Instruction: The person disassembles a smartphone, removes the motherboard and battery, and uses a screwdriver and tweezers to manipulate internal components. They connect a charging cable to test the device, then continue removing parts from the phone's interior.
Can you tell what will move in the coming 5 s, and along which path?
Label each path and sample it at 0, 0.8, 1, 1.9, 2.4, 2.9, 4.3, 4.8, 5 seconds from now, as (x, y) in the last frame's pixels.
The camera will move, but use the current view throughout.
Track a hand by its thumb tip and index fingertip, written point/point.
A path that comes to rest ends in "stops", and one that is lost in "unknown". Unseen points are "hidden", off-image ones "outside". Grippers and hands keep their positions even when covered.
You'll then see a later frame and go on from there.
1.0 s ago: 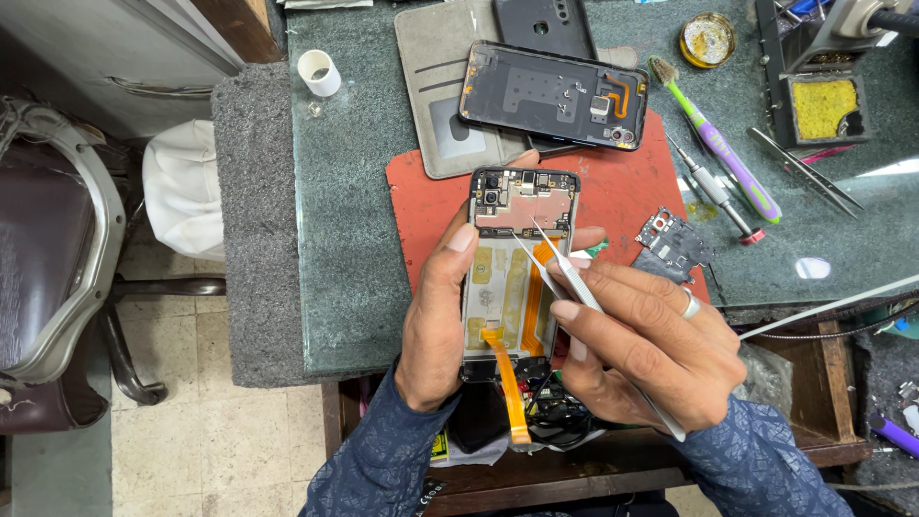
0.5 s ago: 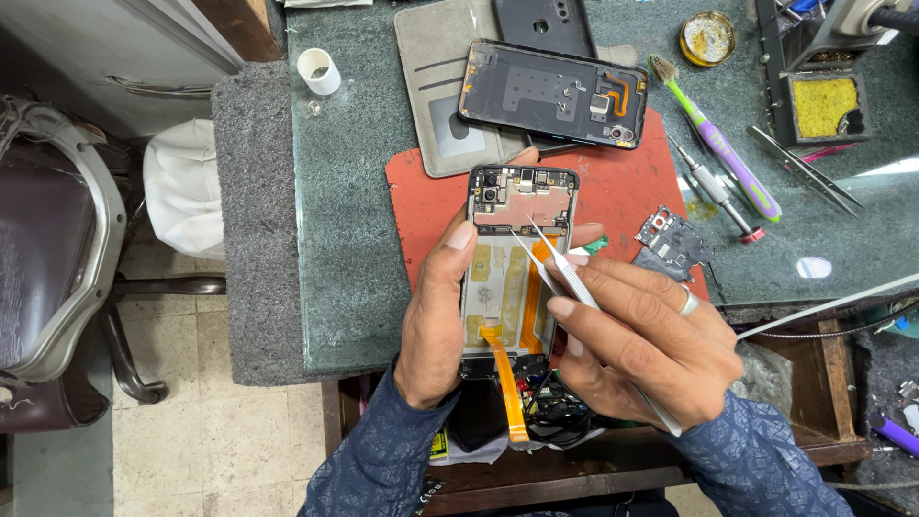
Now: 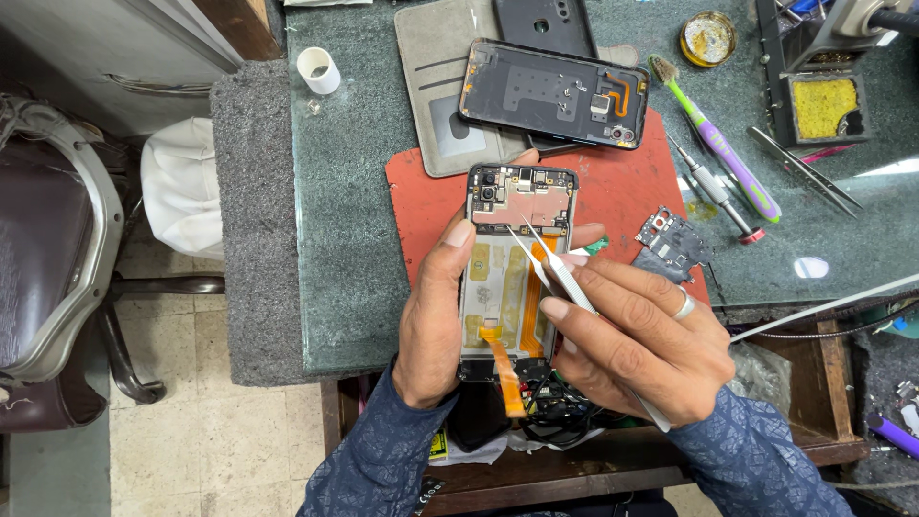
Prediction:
opened smartphone with orange flex cables: (514, 271) (518, 272) (528, 272) (572, 298) (582, 301) (572, 297) (568, 297) (582, 305) (584, 307)
long silver tweezers: (589, 316) (596, 305) (637, 303) (667, 269) (669, 275) (655, 287) (675, 287) (668, 283) (671, 280)
left hand: (456, 219)/(532, 161) (462, 226)/(532, 164) (480, 234)/(541, 167) (547, 279)/(589, 195) (556, 291)/(591, 202) (540, 278)/(579, 199) (529, 267)/(571, 179) (554, 284)/(591, 196) (560, 288)/(595, 201)
right hand: (562, 316)/(558, 293) (574, 317)/(577, 287) (593, 318)/(616, 269) (593, 273)/(632, 284) (611, 281)/(639, 306) (610, 304)/(627, 335) (589, 292)/(638, 292) (588, 288)/(630, 290) (587, 288)/(630, 291)

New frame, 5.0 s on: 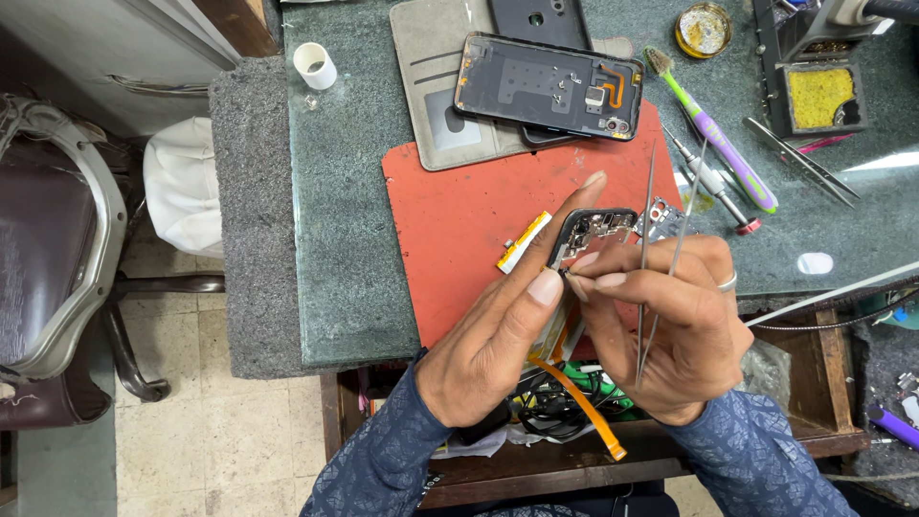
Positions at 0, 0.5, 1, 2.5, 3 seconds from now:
opened smartphone with orange flex cables: (572, 290) (570, 287) (570, 288) (539, 283) (521, 278)
long silver tweezers: (658, 263) (665, 259) (656, 271) (751, 238) (611, 304)
left hand: (545, 269)/(583, 186) (544, 270)/(580, 184) (543, 272)/(580, 186) (492, 231)/(544, 154) (468, 219)/(525, 158)
right hand: (577, 273)/(617, 274) (586, 274)/(641, 270) (574, 279)/(619, 280) (721, 273)/(764, 181) (580, 307)/(581, 266)

